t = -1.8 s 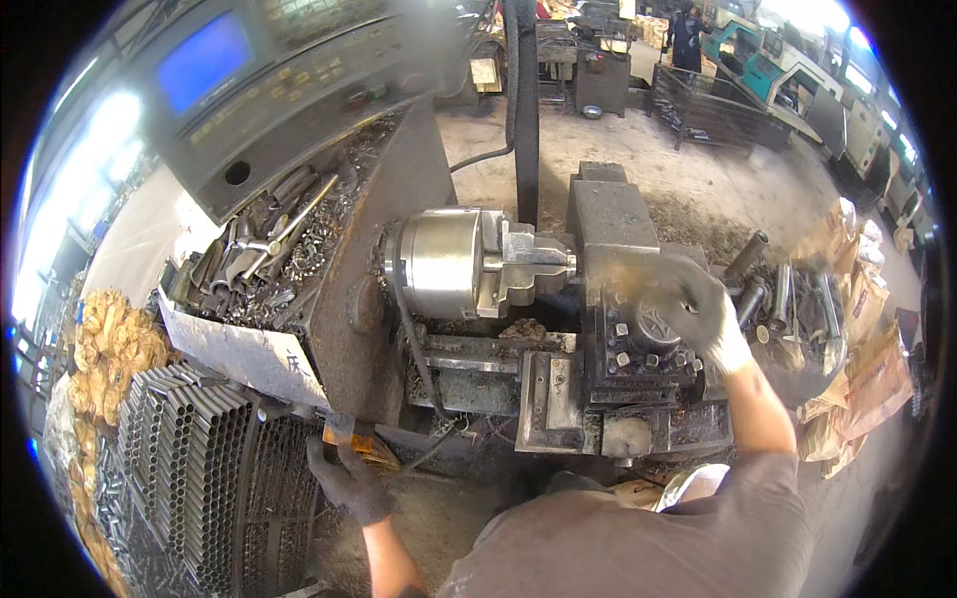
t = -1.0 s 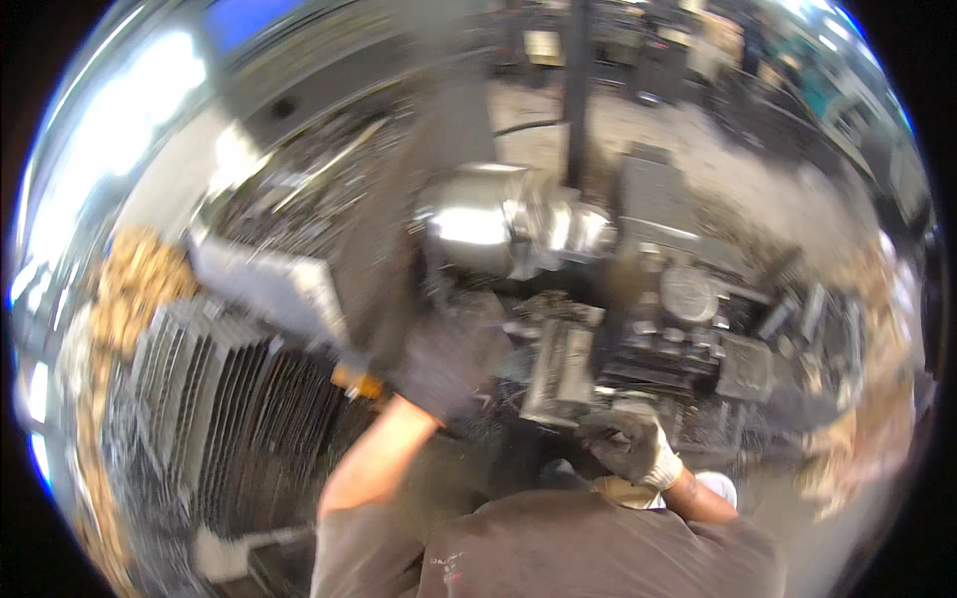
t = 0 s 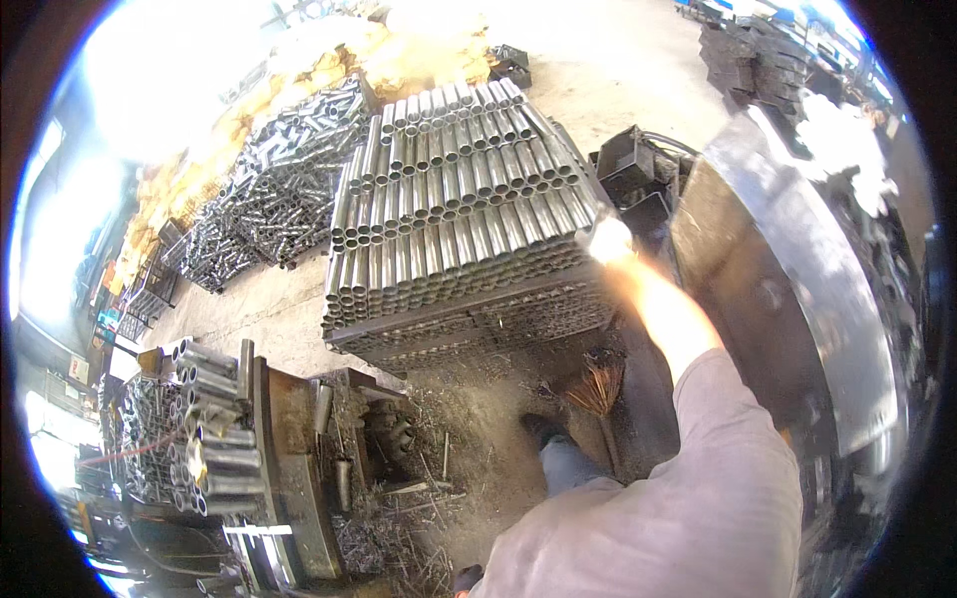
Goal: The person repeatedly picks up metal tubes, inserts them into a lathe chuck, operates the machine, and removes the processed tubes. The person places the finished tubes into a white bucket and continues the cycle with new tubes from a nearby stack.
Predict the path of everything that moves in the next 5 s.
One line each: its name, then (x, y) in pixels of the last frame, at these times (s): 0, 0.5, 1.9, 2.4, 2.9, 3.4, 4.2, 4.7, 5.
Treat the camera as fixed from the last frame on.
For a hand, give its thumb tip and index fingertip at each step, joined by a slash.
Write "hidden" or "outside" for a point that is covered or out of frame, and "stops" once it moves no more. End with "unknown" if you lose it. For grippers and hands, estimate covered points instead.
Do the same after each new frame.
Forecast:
steel tube: hidden (558, 151) hidden outside stops
steel tube: hidden (569, 151) outside outside outside stops
left hand: (484, 549)/(481, 550) (479, 492)/(472, 490) outside outside outside outside outside outside outside
right hand: (582, 229)/(604, 204) (572, 174)/(576, 172) outside outside outside outside outside outside outside

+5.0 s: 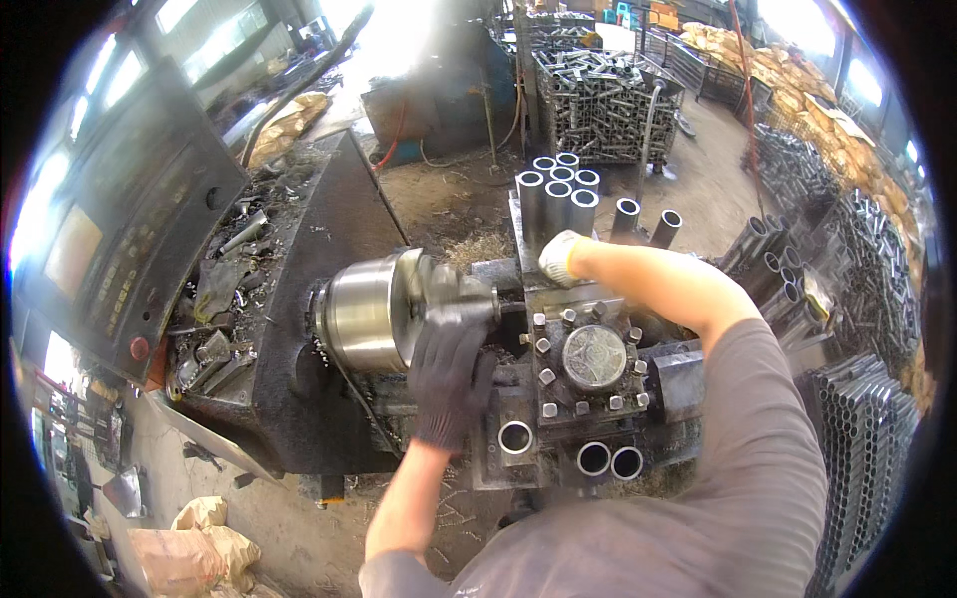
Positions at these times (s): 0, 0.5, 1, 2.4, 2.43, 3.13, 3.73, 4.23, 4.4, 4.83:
steel tube: (514, 443) (503, 423) (429, 330) (500, 303) (500, 303) (500, 303) hidden hidden hidden hidden
steel tube: hidden hidden hidden (563, 283) (566, 283) (746, 431) (517, 580) outside outside hidden
left hand: (486, 360)/(475, 336) (531, 440)/(512, 413) (472, 343)/(452, 302) (300, 506)/(298, 506) (290, 502)/(283, 501) (257, 397)/(234, 376) outside outside outside outside
right hand: (566, 278)/(563, 275) (486, 251)/(458, 224) (520, 377)/(509, 343) (608, 298)/(605, 290) (609, 295)/(605, 284) (730, 448)/(736, 380) (529, 592)/(505, 576) outside outside unknown

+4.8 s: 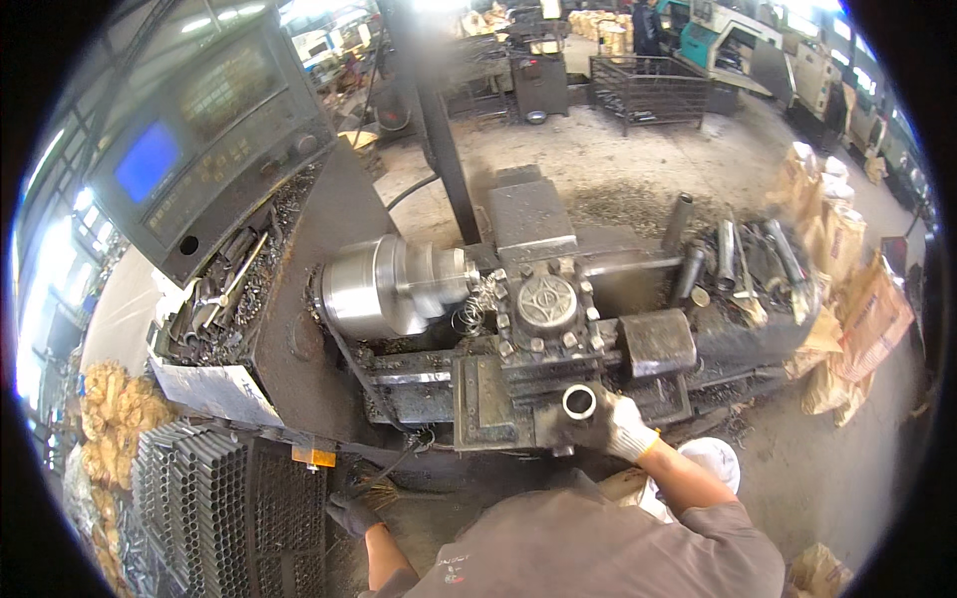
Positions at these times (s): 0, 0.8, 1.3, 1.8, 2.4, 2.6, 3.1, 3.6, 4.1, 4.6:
steel tube: (471, 275) (471, 275) (471, 275) (471, 275) (482, 272) (497, 265) (727, 423) hidden hidden hidden
steel tube: (574, 413) (572, 412) (572, 412) (572, 412) (572, 412) (572, 412) (572, 412) (543, 392) (508, 263) (495, 272)
left hand: (333, 494)/(332, 496) (394, 475)/(391, 476) (445, 511)/(442, 509) (444, 517)/(441, 514) (481, 336)/(467, 301) (484, 278)/(481, 246) (468, 289)/(465, 253) (445, 425)/(438, 411) (331, 479)/(341, 475) (306, 474)/(323, 473)
right hand: (568, 425)/(575, 391) (477, 314)/(468, 308) (539, 257)/(540, 258) (577, 203)/(581, 195) (494, 288)/(496, 280) (515, 274)/(516, 278) (718, 439)/(723, 445) (546, 408)/(542, 375) (552, 273)/(552, 259) (517, 277)/(491, 273)

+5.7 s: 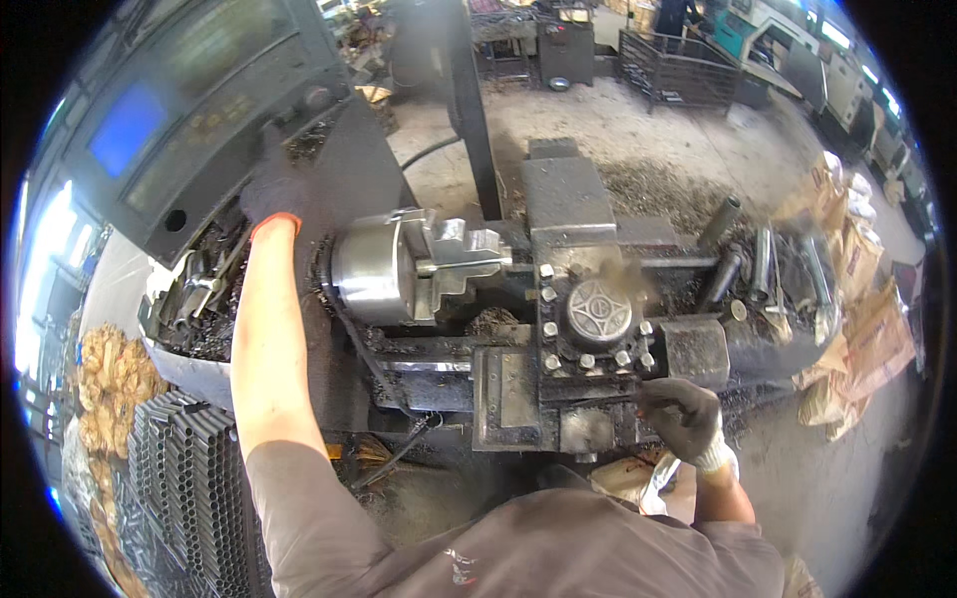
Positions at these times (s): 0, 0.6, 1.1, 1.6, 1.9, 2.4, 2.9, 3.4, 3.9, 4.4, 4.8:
steel tube: hidden hidden hidden (189, 428) (190, 433) outside outside hidden hidden hidden hidden
steel tube: hidden hidden hidden (187, 419) (186, 425) outside outside hidden hidden hidden hidden
left hand: (310, 154)/(268, 122) (418, 597)/outside outside outside outside outside outside unknown
right hand: (651, 417)/(646, 392) (422, 522)/(415, 514) (268, 517)/(266, 504) (201, 439)/(203, 428) (199, 433)/(205, 433) outside outside unknown

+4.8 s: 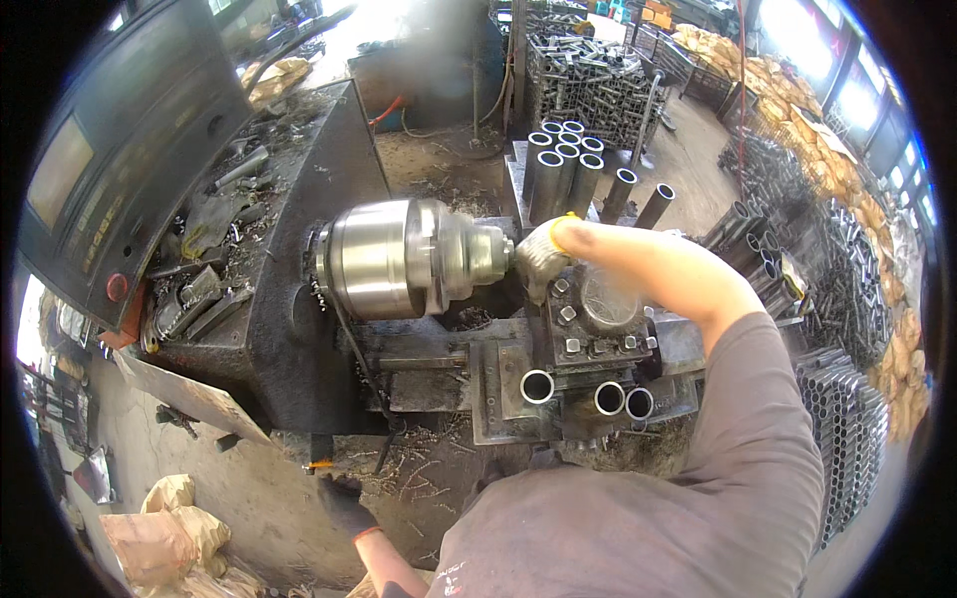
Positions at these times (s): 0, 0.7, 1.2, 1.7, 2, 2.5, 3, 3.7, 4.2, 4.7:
steel tube: (507, 253) (507, 253) (507, 253) (539, 252) (550, 250) (568, 256) (602, 226) hidden hidden (666, 205)
steel tube: (534, 395) (534, 395) (534, 395) (534, 395) (534, 395) (534, 395) (460, 283) (536, 253) (511, 245) (511, 256)
left hand: (317, 476)/(329, 473) (405, 442)/(399, 434) (483, 325)/(473, 282) (510, 250)/(507, 230) (509, 252)/(507, 227) (517, 305)/(500, 257) (441, 280)/(437, 249) (292, 482)/(315, 480) (296, 472)/(311, 478) (172, 266)/(139, 248)
right hand: (541, 302)/(536, 296) (537, 271)/(530, 262) (504, 254)/(504, 251) (561, 269)/(557, 266) (576, 271)/(572, 267) (592, 265)/(587, 256) (529, 318)/(511, 291) (570, 267)/(568, 253) (533, 255)/(508, 227) (655, 226)/(667, 213)

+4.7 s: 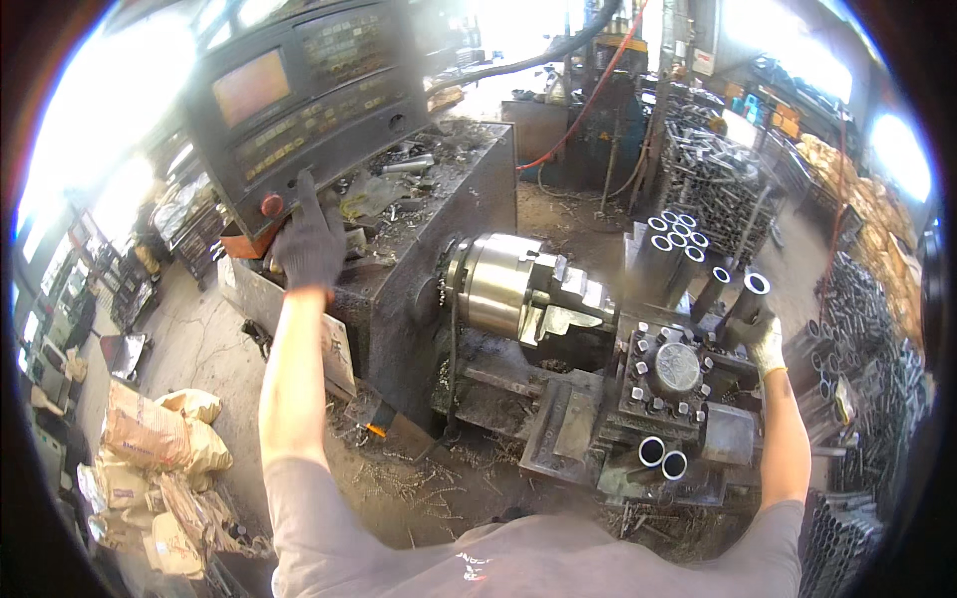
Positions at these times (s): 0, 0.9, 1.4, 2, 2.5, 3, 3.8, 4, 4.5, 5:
steel tube: (746, 306) (519, 563) outside hidden hidden hidden hidden hidden hidden hidden
left hand: (326, 214)/(300, 187) (494, 574)/(484, 566) outside outside unknown
right hand: (733, 325)/(747, 315) (521, 581)/(508, 575) outside unknown

